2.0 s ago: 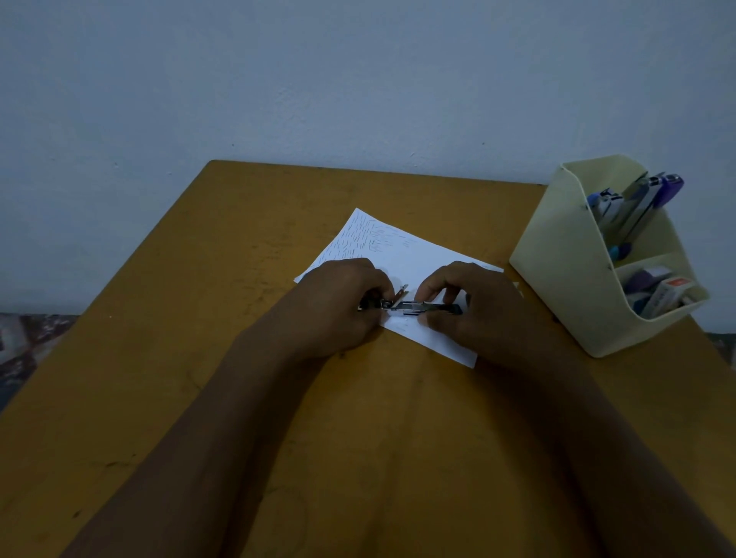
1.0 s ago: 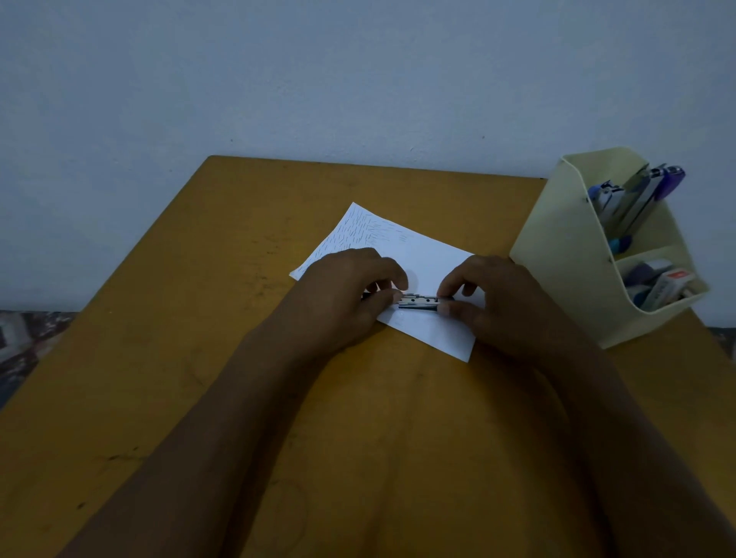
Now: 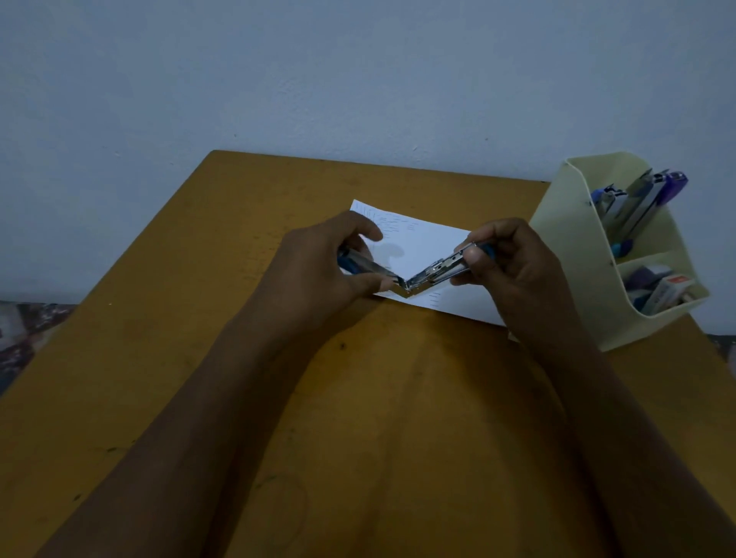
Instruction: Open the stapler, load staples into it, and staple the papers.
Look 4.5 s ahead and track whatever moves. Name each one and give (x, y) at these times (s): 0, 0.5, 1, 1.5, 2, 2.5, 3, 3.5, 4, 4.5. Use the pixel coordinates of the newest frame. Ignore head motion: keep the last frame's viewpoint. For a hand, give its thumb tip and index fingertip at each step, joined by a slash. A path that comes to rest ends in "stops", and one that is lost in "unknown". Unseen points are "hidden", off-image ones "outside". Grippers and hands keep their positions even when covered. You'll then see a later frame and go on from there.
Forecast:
blue stapler: (414, 280) (411, 263) (375, 256) (372, 270) (373, 265) (376, 264) (384, 248) (383, 253) (382, 265) (382, 273)
white paper with staples: (423, 255) (423, 255) (423, 255) (425, 242) (422, 245) (424, 248) (420, 245) (403, 245) (421, 265) (421, 257)
left hand: (394, 282)/(383, 237) (421, 288)/(411, 279) (389, 275)/(387, 260) (379, 287)/(375, 280) (380, 285)/(371, 282) (393, 272)/(371, 267) (389, 243)/(356, 255) (391, 247)/(374, 266) (378, 263)/(387, 265) (374, 269)/(388, 258)
right hand: (465, 248)/(469, 240) (431, 264)/(435, 243) (423, 308)/(426, 274) (443, 278)/(445, 285) (414, 284)/(417, 283) (391, 309)/(400, 308) (385, 300)/(393, 304) (370, 305)/(373, 306) (457, 234)/(480, 219) (468, 241)/(469, 240)

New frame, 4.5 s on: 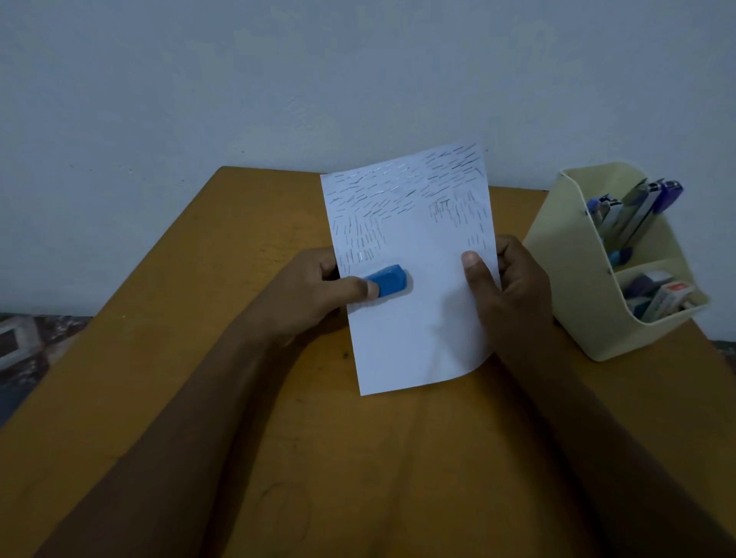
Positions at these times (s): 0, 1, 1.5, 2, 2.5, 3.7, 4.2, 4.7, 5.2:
white paper with staples: (414, 270) (407, 280) (405, 285) (399, 284) (407, 285) (408, 284) (410, 280) (407, 281) (414, 274)
left hand: (376, 280)/(389, 268) (387, 285)/(384, 254) (387, 282)/(382, 252) (385, 276)/(370, 231) (393, 299)/(381, 251) (393, 296)/(381, 244) (385, 284)/(381, 264) (386, 288)/(383, 255) (388, 295)/(390, 272)
right hand: (467, 252)/(468, 250) (461, 260)/(453, 250) (457, 260)/(451, 246) (452, 265)/(444, 252) (459, 262)/(453, 254) (459, 261)/(452, 253) (463, 261)/(455, 253) (461, 261)/(453, 255) (467, 257)/(460, 251)

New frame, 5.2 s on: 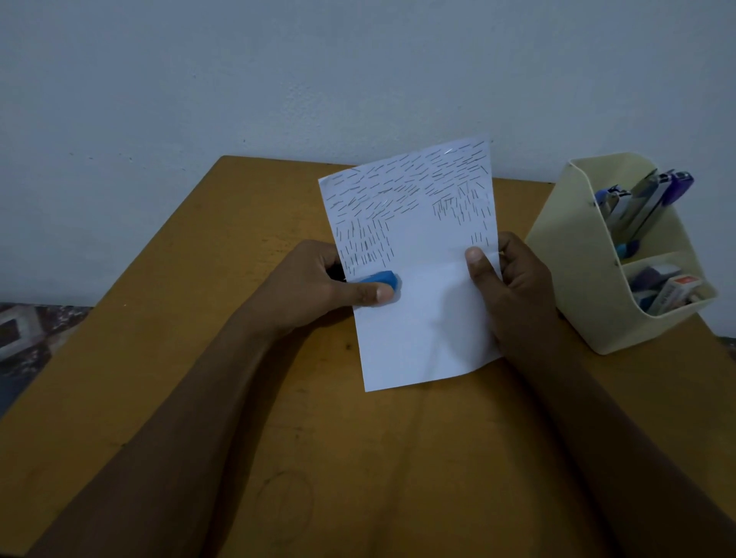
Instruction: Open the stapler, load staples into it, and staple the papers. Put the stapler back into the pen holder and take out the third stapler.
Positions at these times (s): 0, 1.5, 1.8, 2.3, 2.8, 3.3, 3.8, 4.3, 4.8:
blue stapler: (378, 281) (353, 243) (370, 265) (402, 268) (564, 206) (694, 167) (621, 222) (622, 224) (617, 217)
white paper with staples: (417, 265) (411, 294) (410, 306) stops
cream pen holder: (608, 254) (608, 254) (608, 254) (608, 254) (608, 254) (595, 267) (580, 273) (582, 269) (568, 263)
left hand: (391, 285)/(394, 262) (362, 258)/(345, 221) (380, 263)/(370, 238) (399, 265)/(395, 242) (564, 207)/(571, 166) (712, 143)/(699, 109) (636, 205)/(633, 178) (666, 212)/(660, 177) (659, 197)/(658, 178)
right hand: (471, 248)/(465, 242) (442, 273)/(474, 244) (439, 283)/(459, 266) (461, 289)/(458, 283) (644, 228)/(637, 238) (685, 218)/(689, 210) (667, 230)/(670, 230) (665, 231)/(684, 223) (652, 238)/(676, 224)

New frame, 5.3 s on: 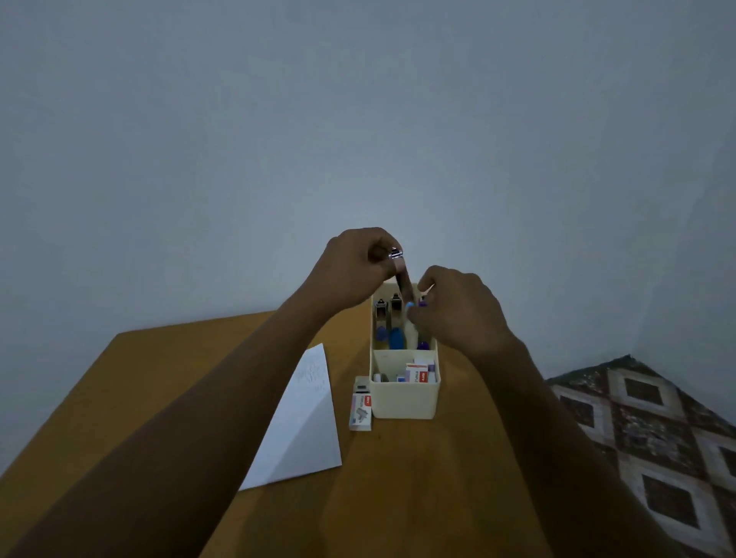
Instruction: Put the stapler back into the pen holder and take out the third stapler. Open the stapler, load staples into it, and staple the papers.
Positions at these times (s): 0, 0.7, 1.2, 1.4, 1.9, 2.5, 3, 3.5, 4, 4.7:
light blue metal stapler: (403, 278) (260, 326) (269, 373) (269, 379) (270, 380) (247, 381) (252, 382) (271, 401) (271, 412) (282, 396)
left hand: (401, 258)/(400, 252) (248, 325)/(260, 332) (268, 379)/(270, 389) (265, 382)/(266, 395) (263, 383)/(268, 392) (243, 368)/(251, 370) (232, 379)/(230, 366) (253, 425)/(255, 406) (278, 402)/(284, 368) (280, 396)/(273, 402)
right hand: (406, 307)/(420, 291) (279, 312)/(278, 314) (285, 366)/(280, 366) (282, 371)/(281, 371) (286, 373)/(284, 372) (290, 365)/(288, 361) (311, 358)/(311, 353) (313, 353)/(314, 348) (298, 363)/(292, 361) (302, 366)/(295, 363)

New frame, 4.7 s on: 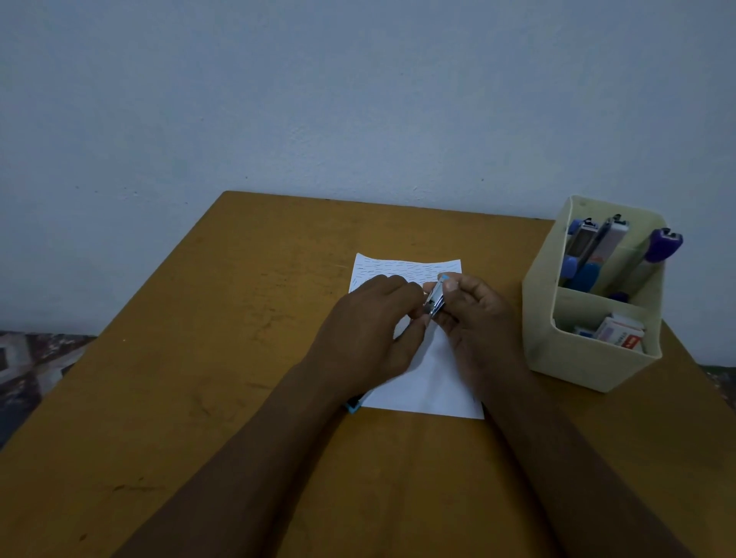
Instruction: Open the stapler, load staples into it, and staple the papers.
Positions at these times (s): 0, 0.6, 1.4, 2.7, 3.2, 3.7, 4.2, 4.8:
light blue metal stapler: (427, 313) (422, 321) (421, 322) (415, 334) (403, 357) stops
short piece of staples: hidden hidden hidden hidden (397, 298) (423, 307) outside hidden
left hand: (423, 313)/(413, 316) (423, 331)/(441, 274) (422, 327)/(434, 299) (415, 309)/(414, 297) (394, 293)/(398, 283) (420, 301)/(424, 289) outside outside
right hand: (445, 282)/(436, 276) (453, 272)/(439, 265) (454, 273)/(440, 268) (431, 286)/(438, 269) (426, 298)/(429, 302) (468, 305)/(463, 312) outside outside

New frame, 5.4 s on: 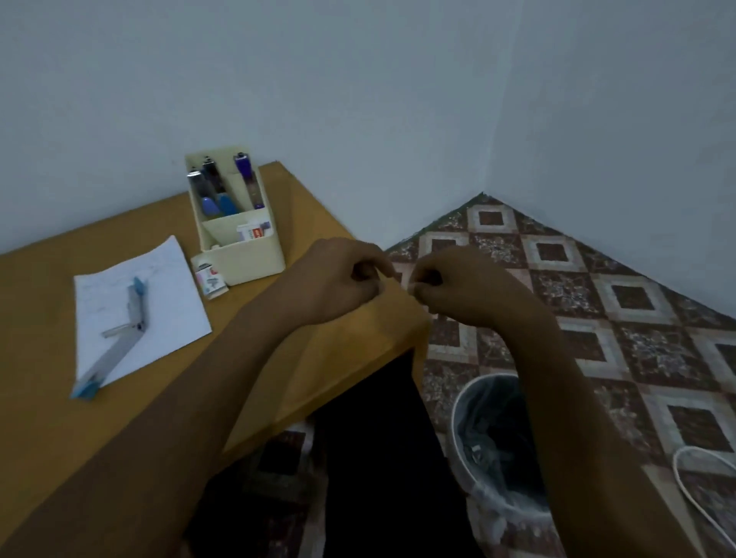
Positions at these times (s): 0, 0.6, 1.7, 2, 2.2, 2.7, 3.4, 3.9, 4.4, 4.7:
small white and red staple box: (209, 277) (209, 277) (138, 279) (146, 283) (146, 285) (150, 292) (158, 281) (169, 276) (184, 271) (192, 268)
strip of staples: hidden hidden hidden hidden hidden (114, 302) (76, 290) (84, 299) (83, 308) (89, 312)
left hand: (377, 283)/(393, 272) (104, 296)/(116, 291) (81, 294)/(82, 280) (107, 295)/(100, 270) (110, 300)/(106, 276) (108, 303)/(108, 296) (64, 289)/(57, 281) (72, 305)/(76, 293) (73, 314)/(73, 299) (78, 319)/(78, 304)
right hand: (410, 282)/(416, 294) (164, 289)/(174, 275) (132, 290)/(123, 257) (163, 313)/(139, 278) (159, 310)/(132, 273) (170, 324)/(138, 286) (155, 290)/(149, 263) (153, 283)/(163, 256) (120, 299)/(116, 278) (157, 316)/(118, 300)

